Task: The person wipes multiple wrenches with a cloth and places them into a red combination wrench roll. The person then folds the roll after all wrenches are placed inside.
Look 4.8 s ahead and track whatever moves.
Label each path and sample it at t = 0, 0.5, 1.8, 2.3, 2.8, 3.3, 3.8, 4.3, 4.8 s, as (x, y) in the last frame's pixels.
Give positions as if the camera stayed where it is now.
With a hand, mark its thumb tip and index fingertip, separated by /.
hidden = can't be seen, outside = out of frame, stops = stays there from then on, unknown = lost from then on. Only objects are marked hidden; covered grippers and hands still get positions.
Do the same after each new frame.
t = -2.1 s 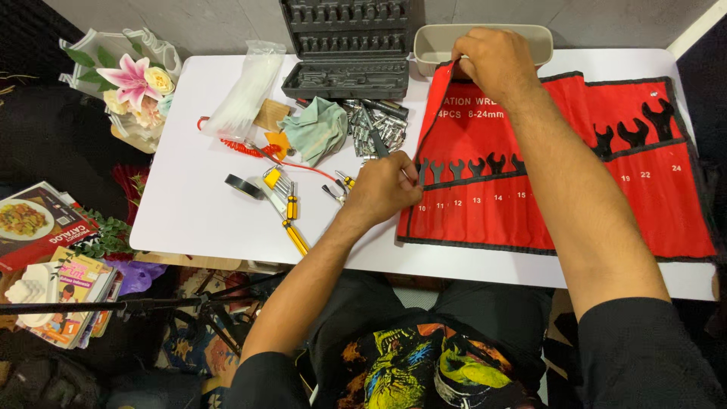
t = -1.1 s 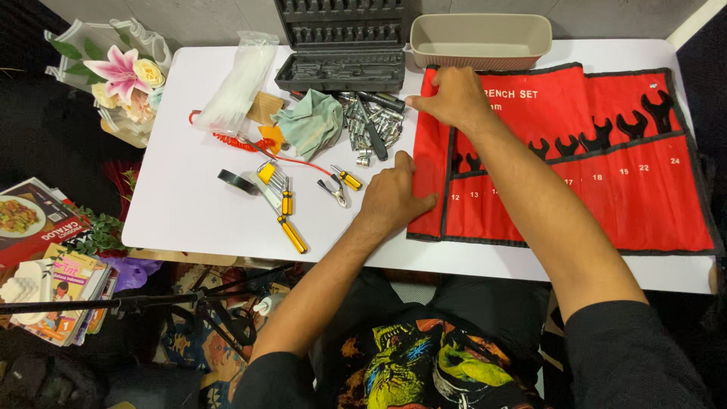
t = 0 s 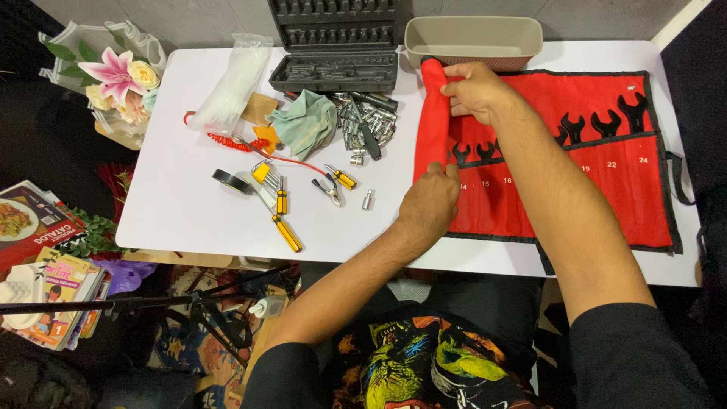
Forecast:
red wrench roll: (545, 159) (550, 161) (530, 155) (534, 157) (531, 154) (538, 156) (511, 151) stops
left hand: (446, 202)/(444, 181) (441, 190)/(416, 172) (478, 223)/(477, 194) (456, 201)/(438, 152) (456, 199)/(438, 154) (464, 204)/(438, 158) (451, 202)/(457, 175) (468, 207)/(467, 184) (352, 131)/(333, 116)
right hand: (444, 88)/(439, 74) (451, 93)/(462, 83) (473, 100)/(467, 93) (453, 98)/(472, 69) (454, 92)/(479, 65) (444, 109)/(458, 103) (454, 92)/(448, 81) (464, 101)/(480, 76) (399, 107)/(403, 92)

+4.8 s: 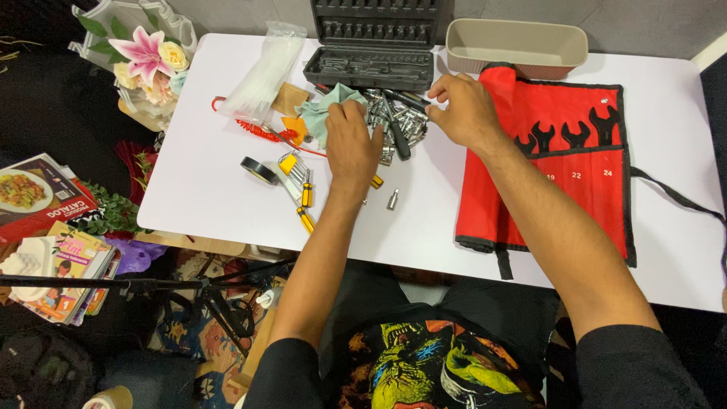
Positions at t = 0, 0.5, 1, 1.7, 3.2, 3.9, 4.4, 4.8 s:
red wrench roll: (543, 162) (543, 162) (529, 156) (525, 158) (541, 165) (564, 163) stops
light green cloth: (327, 111) (419, 90) (458, 158) (466, 144) (447, 107) stops
left hand: (380, 130)/(363, 113) (418, 87)/(411, 84) (474, 208)/(443, 208) (473, 212)/(440, 210) (486, 216)/(452, 170) (538, 210)/(519, 173) (536, 211)/(501, 176) (542, 212)/(510, 165)
right hand: (429, 110)/(434, 96) (413, 127)/(415, 70) (467, 163)/(465, 146) (450, 150)/(451, 129) (489, 90)/(492, 98) (530, 110)/(534, 90) (504, 132)/(555, 100) (519, 122)/(536, 90)

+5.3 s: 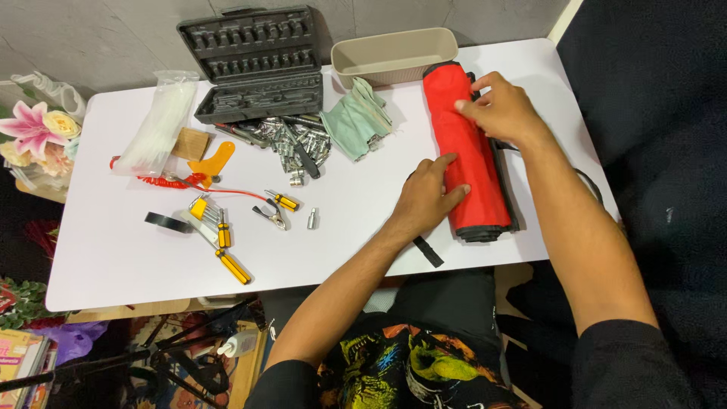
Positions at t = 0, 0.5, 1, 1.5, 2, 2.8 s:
red wrench roll: (467, 153) (493, 149) (521, 133) (518, 126) (487, 152) (487, 152)
light green cloth: (357, 118) (357, 118) (357, 118) (357, 118) (357, 118) (373, 117)
left hand: (466, 192)/(451, 155) (500, 204)/(476, 161) (519, 197)/(504, 159) (504, 190)/(495, 153) (415, 161)/(407, 132) (324, 173)/(311, 158)
right hand: (458, 114)/(479, 91) (475, 125)/(494, 106) (485, 140)/(518, 97) (501, 127)/(522, 84) (422, 148)/(433, 110) (364, 147)/(375, 107)

